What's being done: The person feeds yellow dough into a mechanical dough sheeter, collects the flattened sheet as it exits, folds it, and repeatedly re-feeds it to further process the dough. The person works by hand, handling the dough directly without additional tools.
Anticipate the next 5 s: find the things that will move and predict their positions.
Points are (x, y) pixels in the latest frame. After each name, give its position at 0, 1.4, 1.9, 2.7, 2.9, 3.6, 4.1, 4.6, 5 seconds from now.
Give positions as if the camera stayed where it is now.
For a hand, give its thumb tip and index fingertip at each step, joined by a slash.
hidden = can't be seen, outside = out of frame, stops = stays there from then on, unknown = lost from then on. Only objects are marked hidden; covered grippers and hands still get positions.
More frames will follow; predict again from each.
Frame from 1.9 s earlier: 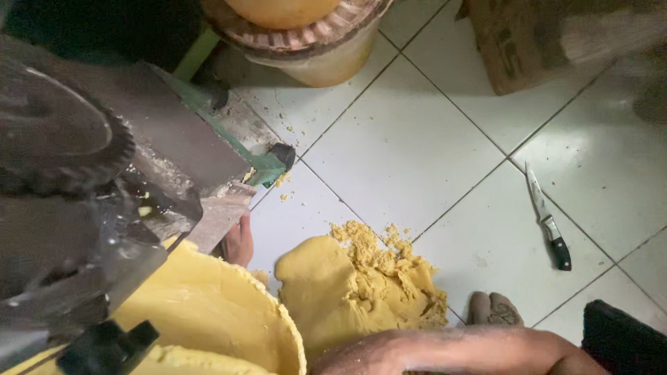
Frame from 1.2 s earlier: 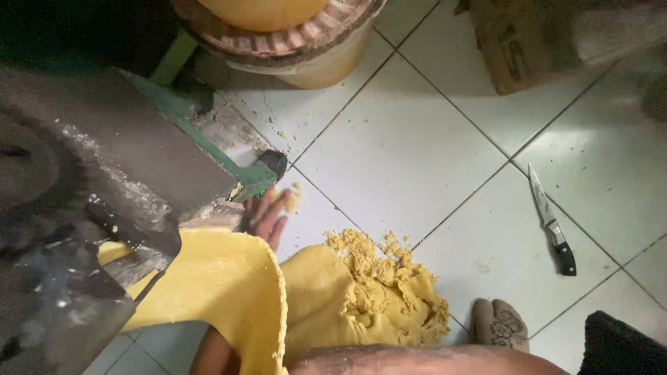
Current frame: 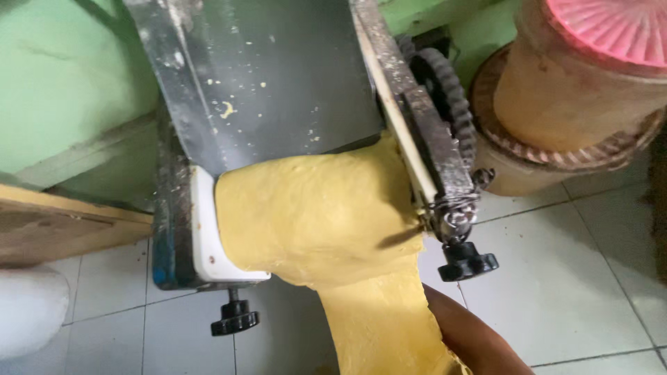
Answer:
yellow dough sheet: (339, 245) (385, 297) (387, 304) (412, 346) (416, 340) outside (426, 347) (428, 355) (422, 365)
black sheeter adjustment knob: (235, 321) (261, 252) (261, 270) (274, 309) stops
left hand: (331, 335)/(330, 314) (281, 249)/(252, 244) (227, 258)/(281, 257) outside/(350, 372) outside outside outside/(402, 333) (409, 361)/(415, 339) outside
right hand: (374, 290)/(365, 269) (403, 337)/(417, 347) (407, 327)/(403, 311) (484, 304)/(485, 288) (511, 314)/(514, 296) outside outside/(424, 342) (443, 363)/(440, 345) outside

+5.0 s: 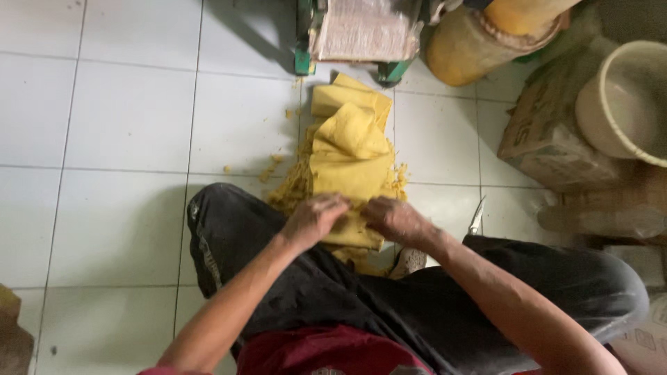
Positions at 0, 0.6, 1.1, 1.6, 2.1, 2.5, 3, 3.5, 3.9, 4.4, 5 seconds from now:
yellow dough sheet: (351, 167) (355, 166) (357, 164) (359, 167) (358, 166) (350, 162) (352, 173) (353, 168) (351, 177) (349, 174) (359, 188)
left hand: (342, 205)/(350, 203) (347, 222)/(350, 210) (333, 151)/(317, 136) (331, 202)/(316, 180) (334, 190)/(316, 182) (325, 199)/(333, 196) (333, 220)/(326, 224) (334, 219)/(321, 225) (333, 223)/(327, 219) (340, 203)/(340, 204) (339, 158)/(331, 139)
right hand: (362, 223)/(357, 212) (368, 227)/(368, 213) (371, 193)/(365, 174) (342, 195)/(333, 173) (363, 124)/(361, 123) (361, 191)/(352, 188) (362, 129)/(375, 123) (360, 151)/(359, 140) (333, 106)/(342, 86) (359, 106)/(357, 97) (348, 189)/(349, 177)

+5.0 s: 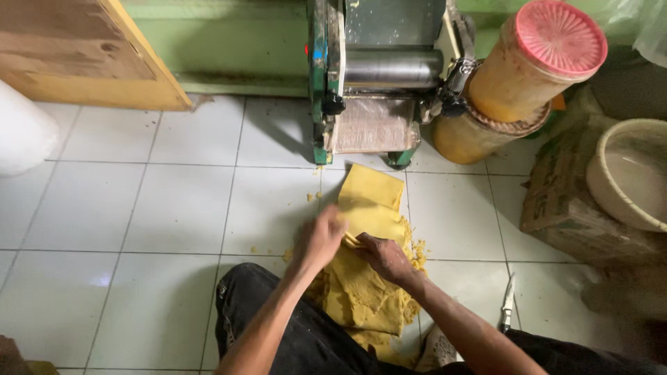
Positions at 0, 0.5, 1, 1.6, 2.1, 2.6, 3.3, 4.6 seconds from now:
yellow dough sheet: (367, 250) (366, 251) (366, 251) (364, 252) (365, 248) (376, 208) (367, 172) (379, 174)
black sheeter adjustment knob: (333, 105) (324, 104) (320, 101) (329, 107) stops
left hand: (345, 224)/(337, 207) (328, 82)/(308, 84) (327, 87)/(313, 92) (305, 90)/(333, 110) (361, 213)/(359, 202) (374, 140)/(369, 110) (356, 34)/(363, 18) (376, 261)/(370, 248)
right hand: (356, 251)/(357, 240) (356, 255)/(349, 238) (352, 255)/(348, 242) (354, 249)/(352, 234) (369, 223)/(373, 208) (412, 162)/(410, 148) (393, 65)/(390, 47) (404, 229)/(394, 226)

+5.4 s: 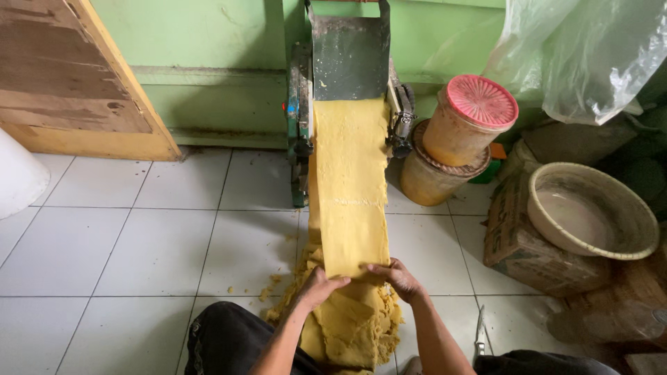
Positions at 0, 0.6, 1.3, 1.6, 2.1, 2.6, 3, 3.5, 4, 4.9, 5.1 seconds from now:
yellow dough sheet: (352, 208) (352, 213) (351, 214) (357, 218) (353, 216) (350, 223) (346, 220) (344, 220) (357, 217) stops
left hand: (349, 279)/(347, 267) (340, 274)/(340, 265) (342, 281)/(324, 258) (349, 299)/(338, 278) (343, 282)/(327, 267) (329, 160)/(306, 145) (316, 138)/(308, 149) (292, 175)/(299, 182) (336, 310)/(334, 299) (333, 311)/(331, 297) (338, 316)/(338, 300)
right hand: (368, 267)/(361, 265) (362, 268)/(358, 266) (362, 266)/(354, 264) (372, 256)/(360, 252) (365, 277)/(355, 266) (357, 267)/(349, 261) (357, 260)/(351, 262) (354, 268)/(348, 269) (364, 286)/(356, 281) (364, 299)/(358, 297) (368, 290)/(359, 285)

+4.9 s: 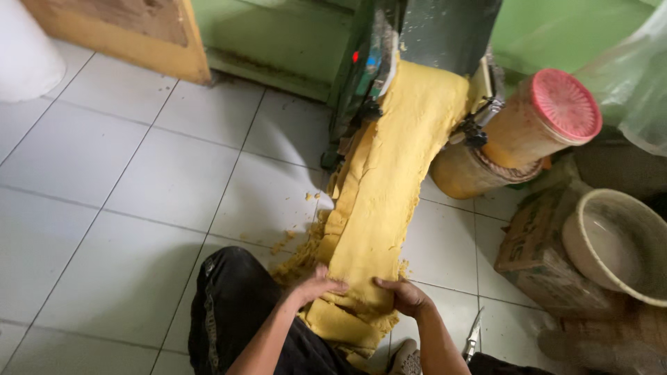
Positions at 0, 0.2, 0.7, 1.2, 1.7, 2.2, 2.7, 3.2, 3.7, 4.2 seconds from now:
yellow dough sheet: (388, 198) (387, 198) (392, 194) (394, 190) (397, 192) (392, 192) (395, 194) (397, 184) (397, 172) (394, 182)
left hand: (347, 289)/(341, 273) (354, 296)/(351, 279) (352, 283)/(336, 271) (386, 297)/(384, 277) (362, 269)/(361, 267) (360, 278)/(349, 271) (365, 288)/(360, 272) (380, 294)/(379, 273) (357, 269)/(342, 265) (359, 272)/(356, 252)
right hand: (379, 283)/(369, 279) (388, 277)/(374, 267) (390, 274)/(378, 273) (409, 265)/(393, 264) (394, 269)/(387, 264) (395, 271)/(385, 270) (396, 281)/(386, 268) (405, 261)/(391, 261) (388, 262)/(385, 260) (393, 262)/(384, 250)

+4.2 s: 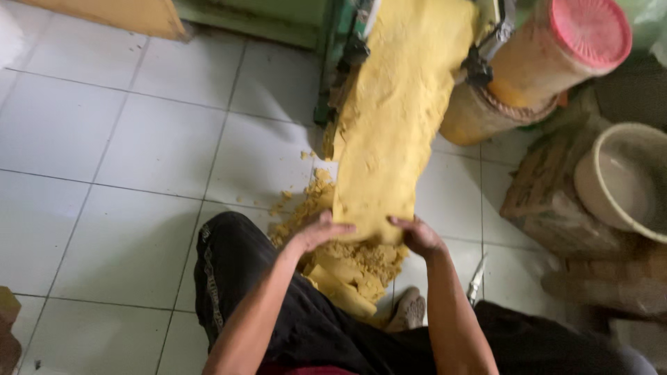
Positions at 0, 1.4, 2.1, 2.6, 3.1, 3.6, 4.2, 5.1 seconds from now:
yellow dough sheet: (391, 135) (369, 192) (367, 195) (369, 191) (369, 189) (371, 181) (372, 172) (372, 165)
left hand: (355, 233)/(352, 212) (337, 294)/(322, 243) (331, 290)/(313, 270) (347, 278)/(344, 276) (345, 229)/(345, 233) (340, 254)/(347, 242) (340, 255)/(356, 236) (360, 222)/(351, 197)
right hand: (390, 222)/(381, 210) (366, 281)/(373, 276) (362, 269)/(371, 227) (362, 251)/(366, 226) (370, 245)/(370, 232) (364, 282)/(363, 254) (382, 246)/(375, 241) (362, 279)/(357, 272)

